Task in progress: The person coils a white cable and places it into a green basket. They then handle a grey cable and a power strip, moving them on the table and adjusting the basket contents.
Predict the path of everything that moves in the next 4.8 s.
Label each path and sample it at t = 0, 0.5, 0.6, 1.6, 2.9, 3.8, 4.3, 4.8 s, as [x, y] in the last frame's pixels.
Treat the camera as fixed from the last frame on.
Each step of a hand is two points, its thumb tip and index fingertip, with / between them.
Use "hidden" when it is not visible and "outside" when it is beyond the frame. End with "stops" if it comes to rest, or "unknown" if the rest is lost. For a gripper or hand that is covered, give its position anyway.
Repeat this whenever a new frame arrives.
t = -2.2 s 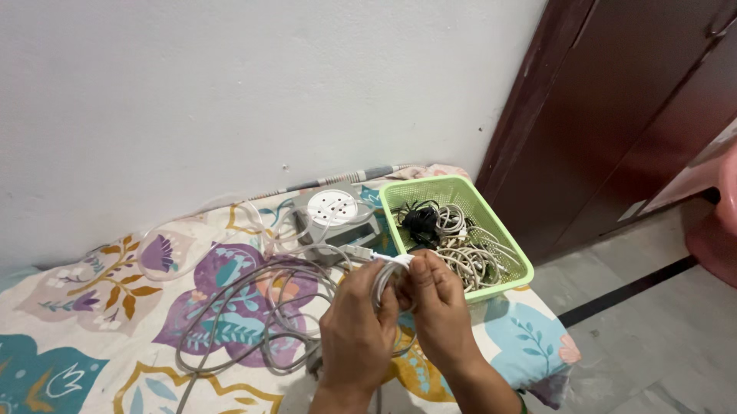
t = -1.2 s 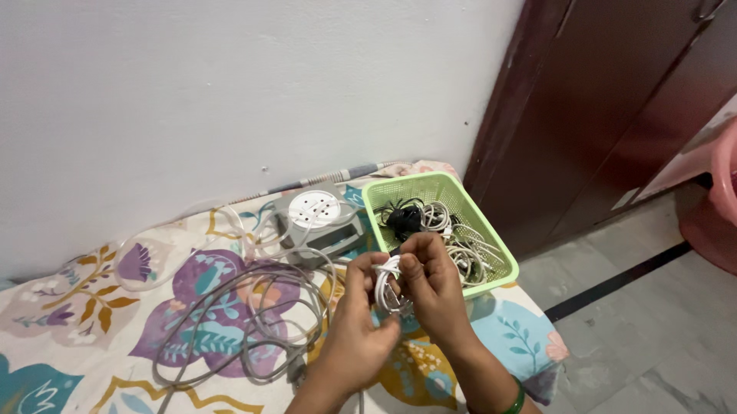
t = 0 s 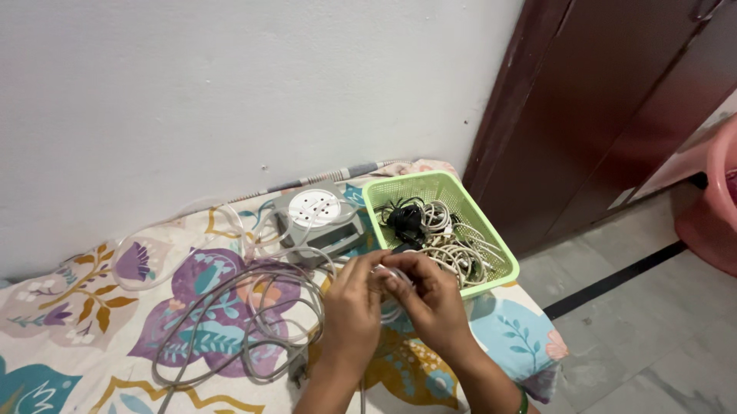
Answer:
white cable: [390, 291] [377, 295] [377, 297] [392, 282] [383, 293] [319, 242] [382, 262] [397, 272]
left hand: [379, 269]/[381, 252] [369, 260]/[373, 261] [369, 260]/[375, 264] [388, 269]/[399, 249] [364, 253]/[377, 252] [279, 217]/[297, 222] [357, 239]/[368, 241] [386, 261]/[397, 250]
right hand: [389, 281]/[386, 265] [393, 298]/[384, 271] [398, 296]/[386, 272] [396, 288]/[388, 260] [408, 284]/[380, 282] [394, 299]/[396, 300] [416, 256]/[386, 250] [399, 262]/[391, 255]

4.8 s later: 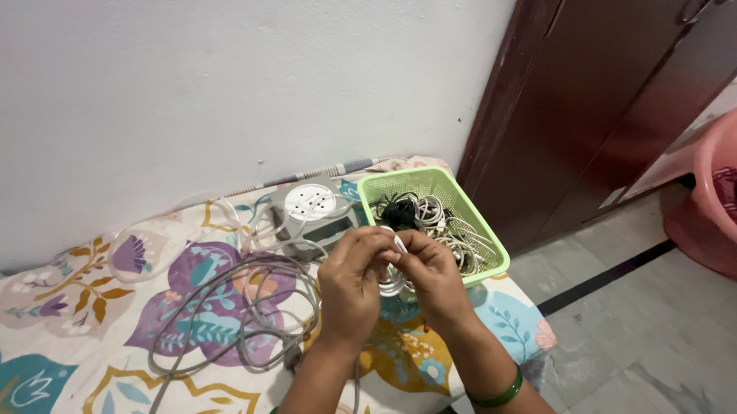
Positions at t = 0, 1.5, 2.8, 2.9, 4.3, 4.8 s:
white cable: [390, 263] [364, 275] [465, 233] [461, 228] hidden [459, 231]
left hand: [380, 252]/[390, 241] [332, 224]/[343, 231] [449, 264]/[437, 218] [448, 264]/[432, 218] [458, 273]/[443, 228] [450, 263]/[444, 222]
right hand: [392, 254]/[385, 248] [384, 290]/[381, 304] [473, 233]/[471, 245] [467, 231]/[470, 240] [461, 268]/[447, 250] [453, 260]/[460, 227]

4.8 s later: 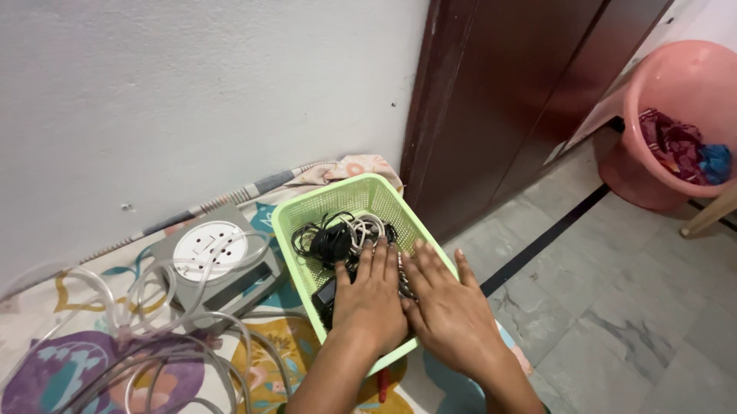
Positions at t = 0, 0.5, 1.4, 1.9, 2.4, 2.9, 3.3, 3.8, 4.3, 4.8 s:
long translucent cable: [119, 320] [119, 320] [119, 320] [119, 320] [119, 320] [119, 320] [119, 320] [133, 309] [116, 334] [107, 354]
left hand: [404, 297]/[391, 243] [397, 326]/[373, 272] [408, 323]/[354, 240] [376, 369]/[324, 259] [252, 391]/[159, 280] outside/[91, 356] outside outside [146, 388]/[115, 343] [95, 408]/[108, 381]
right hand: [406, 298]/[409, 252] [405, 301]/[404, 264] [411, 297]/[435, 238] [372, 331]/[380, 261] [251, 347]/[249, 263] [259, 364]/[247, 303] outside/[176, 411] [252, 319]/[250, 282] [213, 323]/[204, 312] [254, 319]/[235, 322]

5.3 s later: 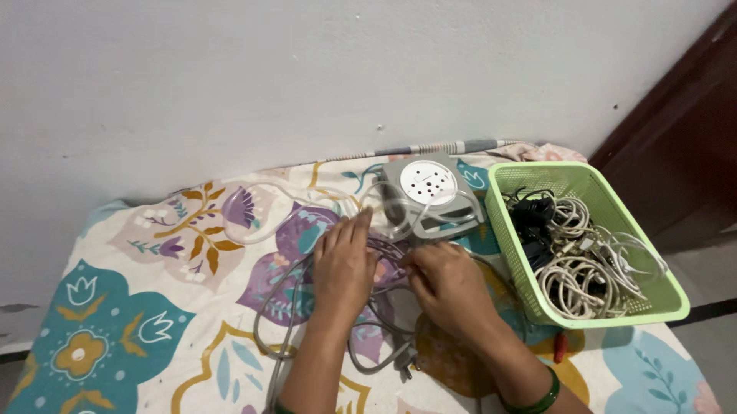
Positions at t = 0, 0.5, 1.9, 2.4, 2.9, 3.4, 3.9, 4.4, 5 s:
long translucent cable: [374, 228] [384, 247] [386, 242] [372, 250] [394, 222] [541, 261] [576, 253] outside [636, 303]
left hand: [375, 248]/[368, 212] [373, 256]/[377, 239] [423, 280]/[415, 270] [390, 220]/[416, 239] [333, 156]/[371, 185] [629, 228]/[600, 214] [587, 240]/[558, 251] [370, 217]/[364, 169] [295, 207]/[291, 191]
right hand: [411, 274]/[407, 266] [431, 251]/[432, 237] [433, 250]/[417, 245] [379, 291]/[369, 308] [580, 314]/[544, 304] [568, 258]/[549, 265] [678, 281]/[644, 300] outside outside

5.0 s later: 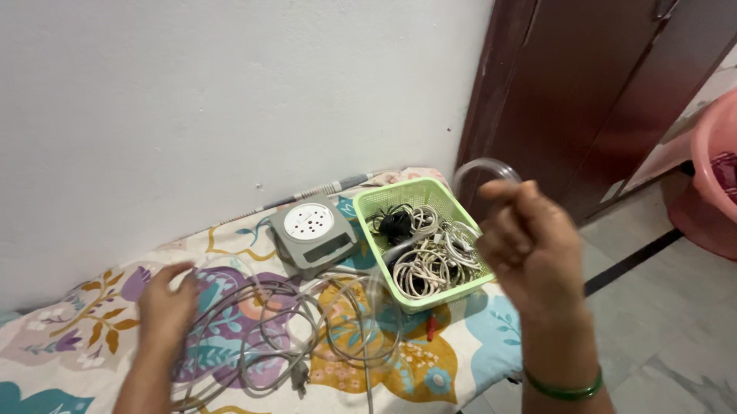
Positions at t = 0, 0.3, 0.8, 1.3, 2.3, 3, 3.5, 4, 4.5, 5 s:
long translucent cable: [380, 270] [337, 281] [375, 304] [415, 288] [398, 337] [435, 317] [417, 327] [396, 326] [406, 333] [449, 295]
left hand: [192, 275]/[188, 263] [326, 231]/[337, 212] [389, 253]/[393, 268] [408, 301]/[397, 303] [370, 364]/[360, 364] [413, 324]/[411, 319] [375, 340]/[357, 347] [349, 340]/[341, 328] [386, 316]/[380, 311] [369, 332]/[368, 325]
right hand: [537, 182]/[492, 192] [413, 252]/[379, 270] [426, 267]/[399, 283] [511, 239]/[487, 230] [400, 364]/[388, 347] [501, 283]/[477, 292] [381, 321]/[376, 309] [387, 356]/[390, 353] [461, 337]/[442, 372] [424, 288]/[409, 281]

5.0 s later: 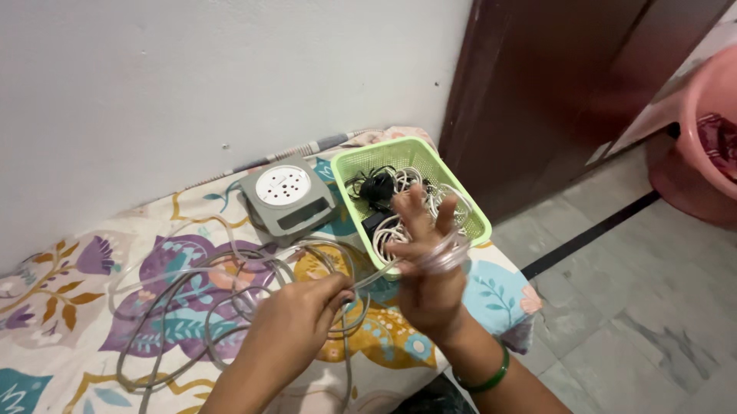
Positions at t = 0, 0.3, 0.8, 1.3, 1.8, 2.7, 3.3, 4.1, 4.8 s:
long translucent cable: [432, 258] [397, 266] [469, 300] [414, 287] [405, 237] [367, 266] [418, 227] [364, 261] [364, 334]
left hand: [347, 297]/[347, 289] [346, 326]/[319, 320] [309, 262]/[280, 253] [366, 294]/[390, 240] [365, 267]/[362, 263] [348, 251]/[357, 242] [345, 279]/[347, 268] [309, 305]/[298, 296] [241, 222]/[230, 202]
right hand: [405, 249]/[389, 243] [371, 288]/[366, 270] [530, 310]/[495, 367] [450, 277]/[427, 302] [371, 244]/[361, 224] [412, 260]/[377, 290] [475, 213]/[441, 222] [335, 299]/[352, 287] [383, 364]/[366, 372]

